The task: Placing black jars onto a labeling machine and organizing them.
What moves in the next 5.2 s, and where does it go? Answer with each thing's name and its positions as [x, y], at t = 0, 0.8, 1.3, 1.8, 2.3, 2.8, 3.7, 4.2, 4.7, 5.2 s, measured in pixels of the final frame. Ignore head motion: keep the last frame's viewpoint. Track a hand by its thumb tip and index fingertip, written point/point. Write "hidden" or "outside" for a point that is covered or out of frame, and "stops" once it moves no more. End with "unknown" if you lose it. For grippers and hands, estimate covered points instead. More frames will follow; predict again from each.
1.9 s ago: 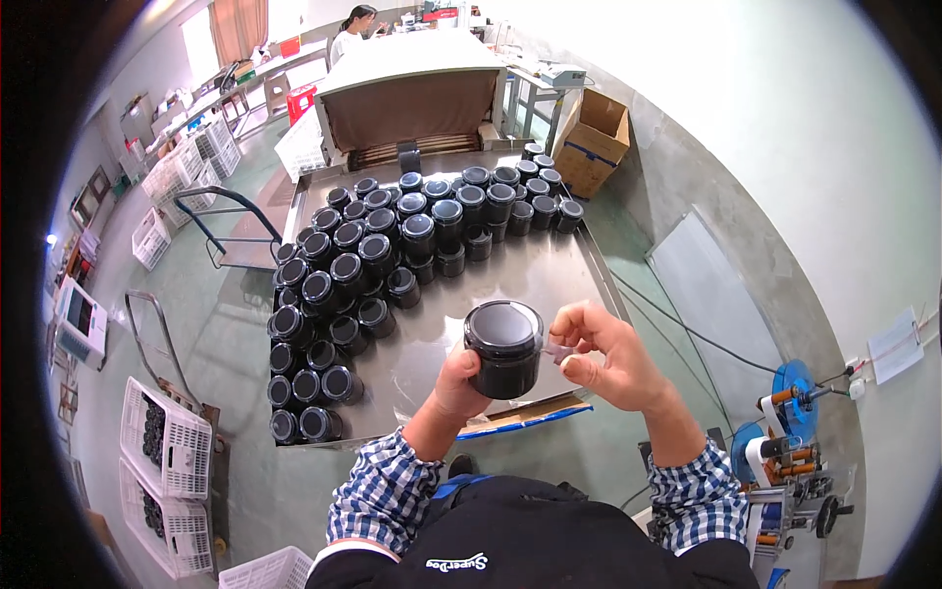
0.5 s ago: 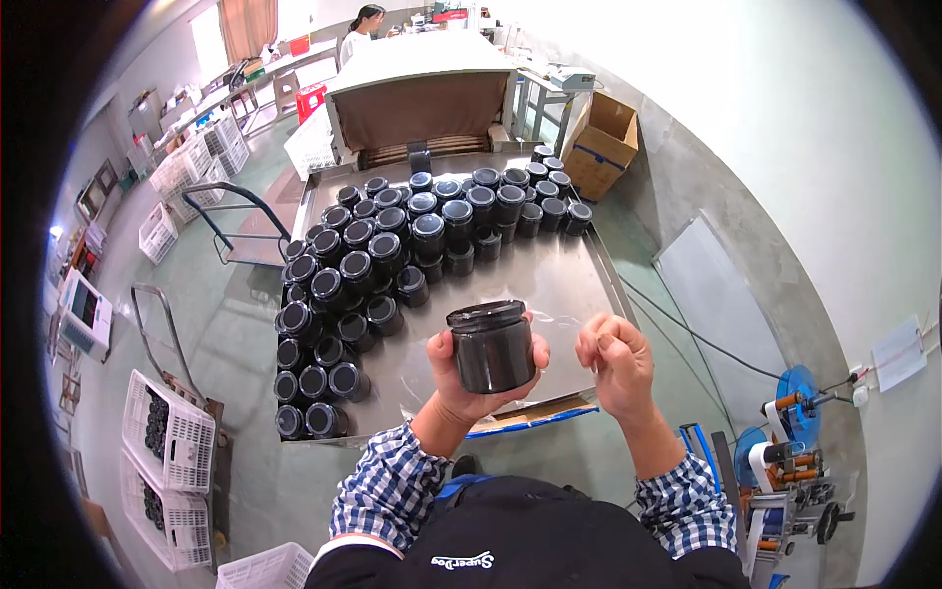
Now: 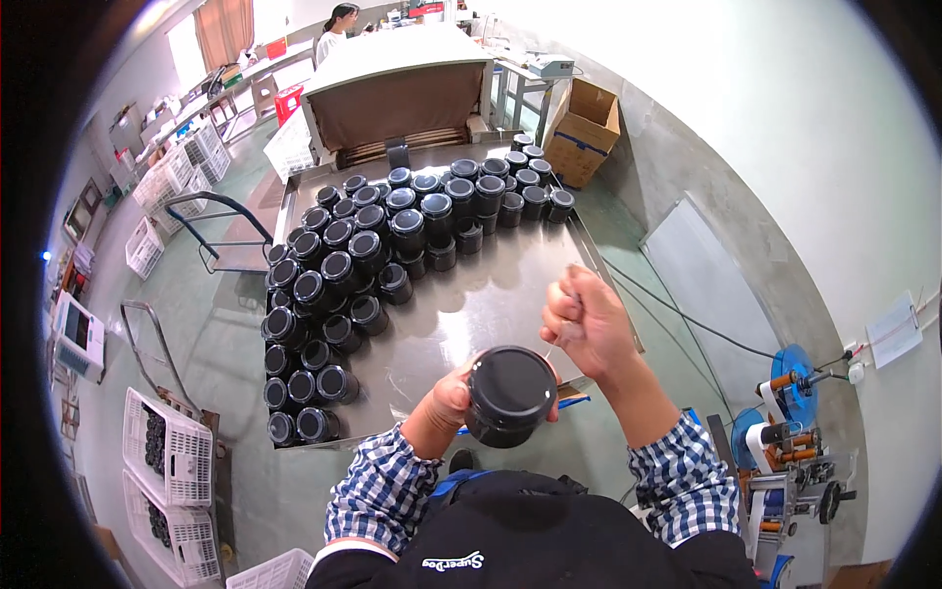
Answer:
black jar: [509, 396] [526, 346] [525, 350] [525, 348] [491, 353] [444, 404] [219, 487] [182, 433] [166, 370] [150, 326]
clear plastic seal strip: [555, 319] [578, 331] [556, 332] [563, 332] [525, 338] [463, 388] [210, 464] hidden hidden hidden
left hand: [458, 392]/[553, 377] [544, 375]/[520, 319] [548, 379]/[521, 327] [545, 378]/[521, 321] [516, 379]/[466, 325] [475, 423]/[420, 382] [212, 497]/[209, 474] [169, 432]/[186, 424] [155, 368]/[168, 358] [140, 330]/[147, 307]
right hand: [571, 269]/[573, 293] [562, 337]/[553, 319] [545, 357]/[553, 344] [548, 357]/[558, 341] [517, 357]/[526, 342] [466, 408]/[468, 401] [212, 476]/[202, 460] [179, 410]/[170, 402] [166, 350]/[159, 341] [142, 317]/[136, 308]

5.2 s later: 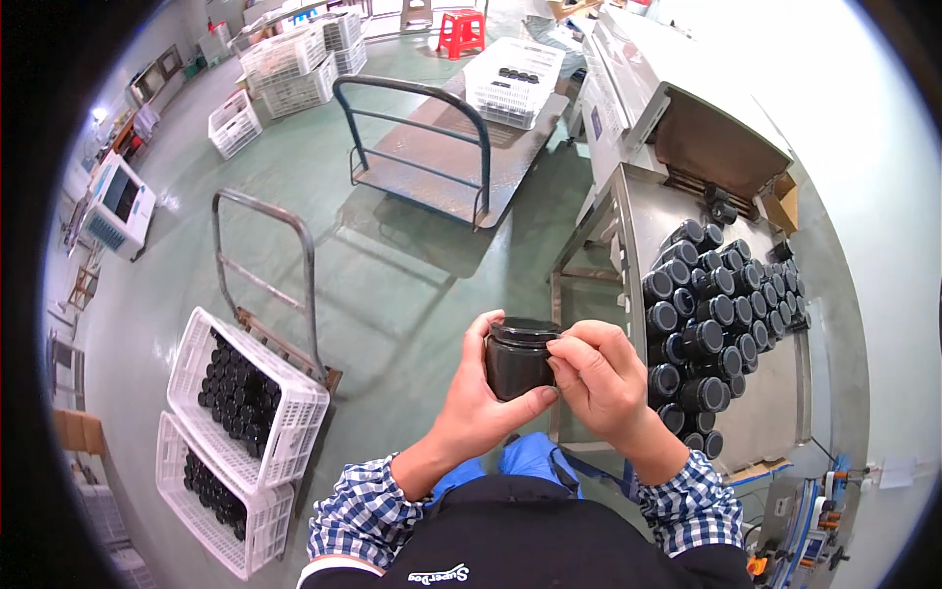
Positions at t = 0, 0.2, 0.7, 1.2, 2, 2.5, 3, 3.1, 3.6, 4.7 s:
black jar: [521, 358] [548, 305] [623, 172] [678, 75] [687, 67] stops
clear plastic seal strip: hidden hidden [696, 242] [705, 267] [680, 254] [691, 262] [743, 98] hidden hidden hidden
black jar: [721, 211] [721, 211] [721, 211] [721, 211] [721, 211] [721, 211] [721, 211] [721, 211] [726, 230] [764, 238]
black jar: hidden hidden [721, 196] [721, 196] [721, 196] [721, 196] [721, 196] [721, 196] [727, 208] [691, 210]
left hand: [557, 393]/[507, 310] [579, 339]/[534, 261] [647, 199]/[624, 148] [692, 92]/[677, 66] [701, 91]/[687, 67] [690, 254]/[694, 256] [735, 91]/[735, 86] [740, 65]/[741, 52] [733, 215]/[736, 202] [686, 206]/[699, 194]
right hand: [556, 360]/[562, 344] [579, 309]/[587, 291] [697, 262]/[700, 244] [707, 264]/[711, 260] [693, 261]/[695, 257] [696, 264]/[702, 264] [739, 190]/[748, 192] [745, 202]/[753, 211] [729, 221]/[733, 241] [766, 250]/[775, 248]

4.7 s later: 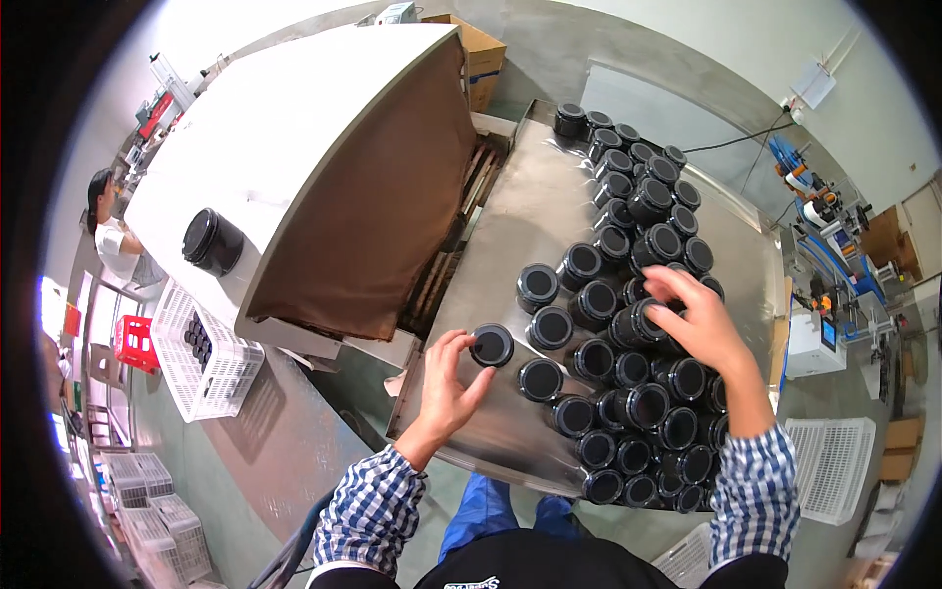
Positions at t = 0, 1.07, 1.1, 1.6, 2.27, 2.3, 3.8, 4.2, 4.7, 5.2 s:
black jar: [490, 346] [518, 211] [531, 214] hidden hidden hidden hidden hidden hidden hidden
left hand: [490, 372]/[472, 333] [547, 222]/[524, 208] [547, 222]/[523, 213] [772, 462]/[775, 456] [837, 448]/[836, 446] [841, 445]/[840, 443] [890, 358]/[890, 344] [886, 365]/[886, 349] [884, 391]/[882, 376] [884, 365]/[885, 356]
right hand: [652, 314]/[651, 275] [720, 533]/[730, 519] [722, 531]/[732, 518] [729, 560]/[732, 547] [799, 516]/[799, 508] [803, 513]/[802, 505] [887, 366]/[889, 360] [884, 367]/[887, 358] [879, 391]/[882, 380] [883, 371]/[885, 364]

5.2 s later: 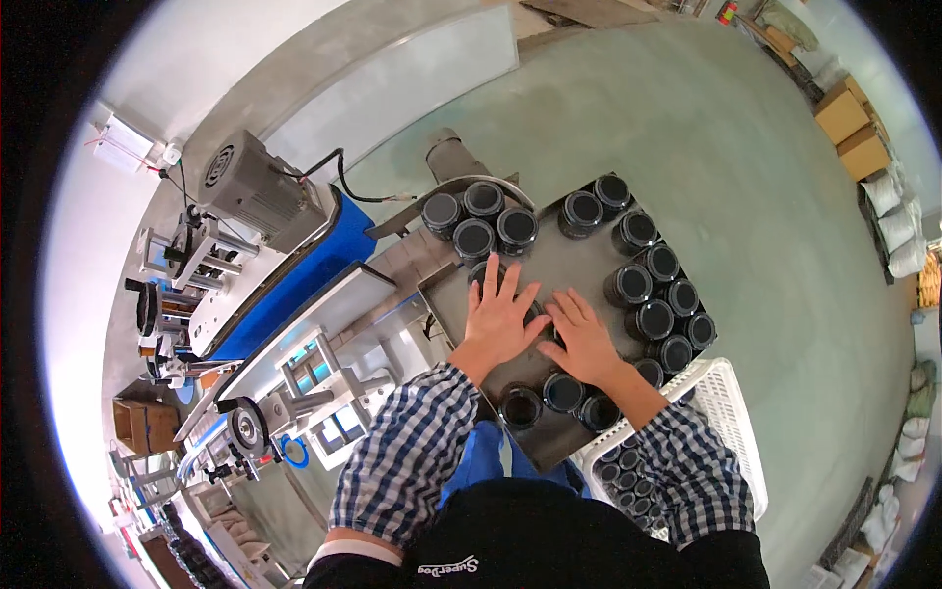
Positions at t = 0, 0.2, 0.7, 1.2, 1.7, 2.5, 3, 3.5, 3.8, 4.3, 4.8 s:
black jar: [442, 215] [442, 215] [442, 215] [442, 215] [442, 215] [476, 233] [522, 285] stops
black jar: [473, 240] [473, 240] [473, 240] [473, 240] [473, 240] [501, 287] [522, 323] [532, 322] [559, 339] [558, 346] [573, 383]
black jar: [515, 230] [515, 230] [515, 230] [515, 230] [515, 230] [552, 254] [580, 272] [593, 264] stops
black jar: [486, 277] [475, 317] [477, 339] stops
black jar: [530, 315] [525, 346] [531, 358] [529, 374] stops
black jar: [565, 333] [561, 343] [565, 344] [578, 322] [578, 322] [578, 322] [578, 322] [579, 321] [591, 306] stops
black jar: [561, 392] [561, 392] [561, 392] [566, 407] [572, 428] stops
left hand: [543, 321]/[535, 282] [543, 355]/[534, 314] [552, 388]/[542, 344] [558, 422]/[549, 385] [575, 457]/[577, 415] [520, 268]/[496, 230] [561, 364]/[554, 317] [556, 351]/[549, 307] [567, 367]/[566, 324] [572, 375]/[562, 326] [578, 407]/[576, 356]
right hand: [546, 347]/[555, 302] [544, 363]/[548, 317] [564, 346]/[571, 317] [587, 357]/[598, 323] [594, 403]/[600, 370] [557, 267]/[559, 228] [576, 311]/[583, 270] [579, 335]/[589, 300] [594, 306]/[605, 280] [600, 363]/[611, 334] [622, 353]/[634, 333]

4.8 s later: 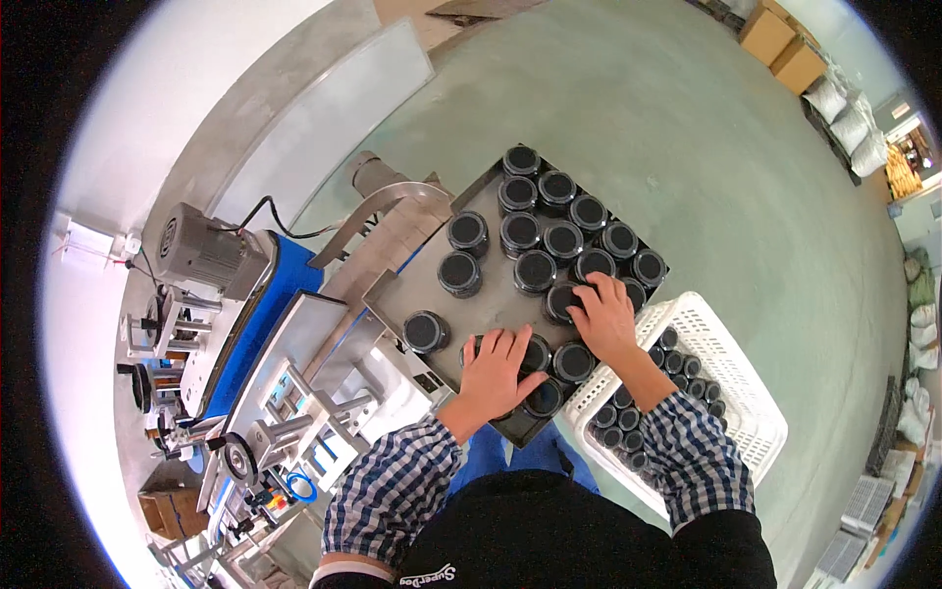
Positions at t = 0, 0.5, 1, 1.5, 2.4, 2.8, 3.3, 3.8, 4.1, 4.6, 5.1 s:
black jar: [459, 272] [487, 296] [500, 315] [500, 315] [500, 315] [500, 315] [500, 315] hidden hidden hidden hidden
black jar: [468, 233] [468, 233] [468, 233] [458, 288] [469, 312] [469, 313] [469, 313] hidden hidden hidden hidden
black jar: [425, 331] [425, 331] [424, 332] [423, 333] [446, 350] [442, 346] [442, 346] hidden hidden hidden hidden
left hand: [542, 375]/[526, 325] [506, 326]/[482, 284] [477, 335]/[454, 298] [450, 349]/[436, 309] [474, 350]/[452, 313] [473, 366]/[448, 331] [442, 445]/[423, 425] [477, 510]/[463, 495] [453, 580]/[439, 569] outside outside
right hand: [573, 311]/[578, 289] [536, 323]/[537, 282] [511, 286]/[506, 253] [476, 312]/[460, 284] [487, 332]/[469, 313] [486, 293]/[477, 262] [509, 245]/[502, 217] [466, 386]/[451, 368] [468, 588]/[449, 582] outside outside

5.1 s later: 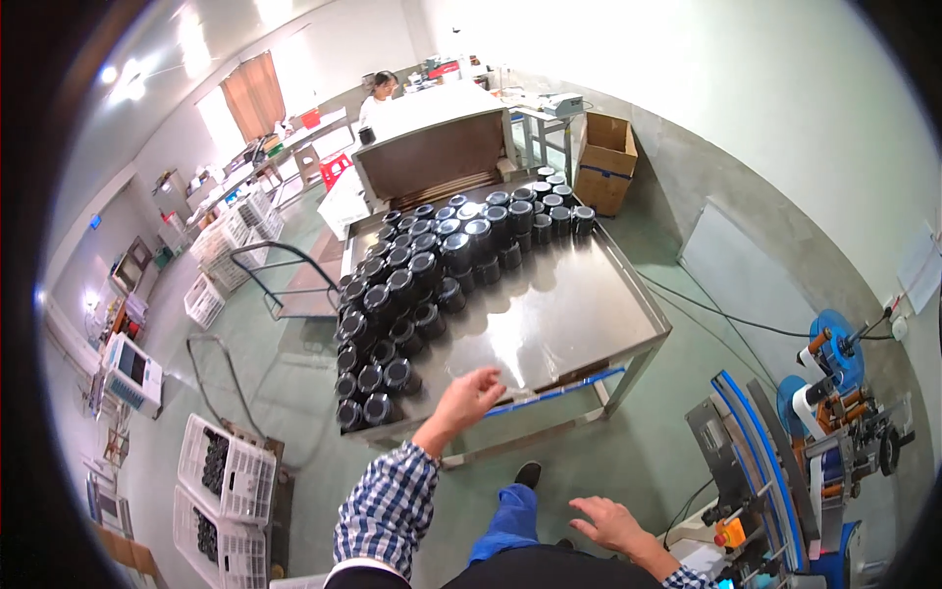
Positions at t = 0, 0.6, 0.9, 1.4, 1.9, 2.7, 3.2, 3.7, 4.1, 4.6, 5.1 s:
black jar: [520, 216] [521, 200] [525, 199] [611, 240] [658, 288] [664, 304] [681, 333] [698, 360] [788, 397] [777, 446] hidden
left hand: [505, 387]/[498, 370] [535, 222]/[521, 199] [538, 229]/[526, 201] [616, 304]/[619, 243] [636, 306]/[663, 318] [647, 388]/[656, 300] [654, 389]/[689, 339] [676, 367]/[693, 371] [640, 357]/[647, 365] [590, 314]/[592, 320] [539, 210]/[527, 186]
right hand: [574, 525]/[575, 503] [588, 427]/[597, 415] [588, 413]/[595, 401] [605, 315]/[640, 274] [630, 348]/[678, 316] [658, 383]/[690, 336] [671, 417]/[700, 364] [675, 429]/[710, 384] [769, 402]/[789, 402] [775, 452]/[799, 453] [779, 469]/[792, 460]

